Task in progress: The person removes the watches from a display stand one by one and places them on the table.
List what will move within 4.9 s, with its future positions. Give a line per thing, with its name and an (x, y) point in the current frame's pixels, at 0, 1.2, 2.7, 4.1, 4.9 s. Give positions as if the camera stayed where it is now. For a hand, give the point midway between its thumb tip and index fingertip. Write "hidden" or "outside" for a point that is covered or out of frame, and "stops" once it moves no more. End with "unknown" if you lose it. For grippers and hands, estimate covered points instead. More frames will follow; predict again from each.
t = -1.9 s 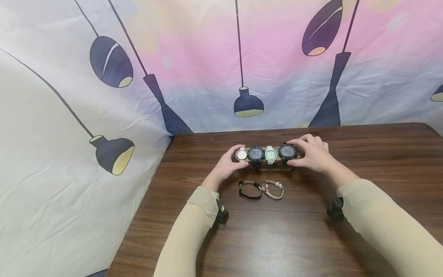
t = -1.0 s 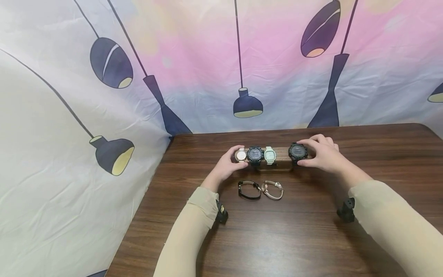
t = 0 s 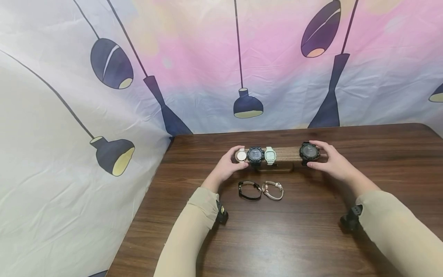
black digital sports watch: (309, 152) (313, 152) (325, 165) (304, 179) (299, 187)
right hand: (305, 152) (308, 151) (320, 164) (298, 179) (289, 186)

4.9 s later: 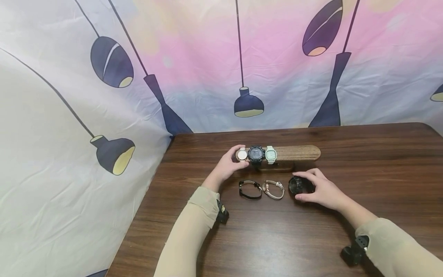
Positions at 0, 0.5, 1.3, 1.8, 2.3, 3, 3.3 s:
right hand: (289, 186) (288, 187) (289, 186) (299, 171) (303, 163) (290, 152) (286, 153)

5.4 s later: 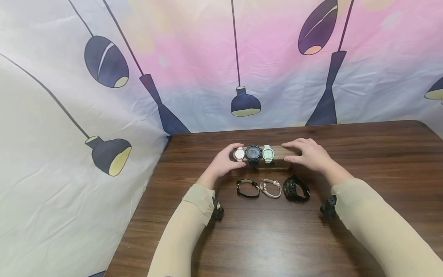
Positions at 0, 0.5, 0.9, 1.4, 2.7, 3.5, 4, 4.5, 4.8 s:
white and rose-gold round watch: (239, 154) (235, 153) (231, 155) (228, 159) (225, 170) (233, 177) (243, 186) (249, 194) (250, 198)
left hand: (239, 154) (235, 154) (231, 155) (224, 156) (218, 168) (225, 175) (234, 184) (241, 194) (242, 197)

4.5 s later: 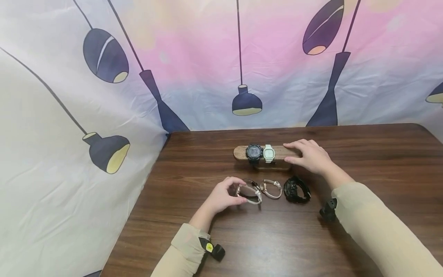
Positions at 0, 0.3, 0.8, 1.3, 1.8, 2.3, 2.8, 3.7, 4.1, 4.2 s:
white and rose-gold round watch: (249, 194) (250, 197) (249, 204) (249, 207) (249, 209) stops
left hand: (241, 193) (242, 197) (242, 203) (242, 207) (241, 210) (240, 209) (234, 193) (226, 166) (227, 157) (227, 155)

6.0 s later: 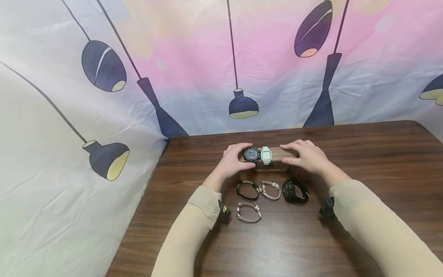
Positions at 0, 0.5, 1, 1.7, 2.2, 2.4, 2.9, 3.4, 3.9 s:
black digital sports watch: (251, 155) (246, 155) (240, 155) (239, 155) (236, 154) (235, 154) (236, 155) (236, 155) (232, 156)
left hand: (248, 155) (243, 155) (237, 154) (240, 154) (236, 154) (237, 153) (237, 154) (236, 155) (232, 156)

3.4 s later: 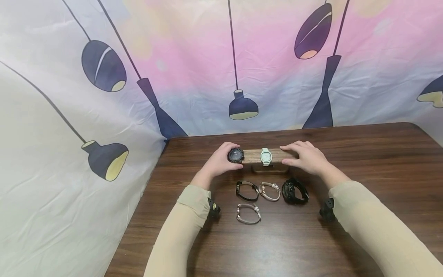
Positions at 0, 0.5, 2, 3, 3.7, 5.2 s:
black digital sports watch: (235, 155) (232, 157) (222, 162) (223, 167) (231, 175) (246, 186)
left hand: (236, 156) (232, 157) (219, 160) (219, 166) (223, 173) (236, 183)

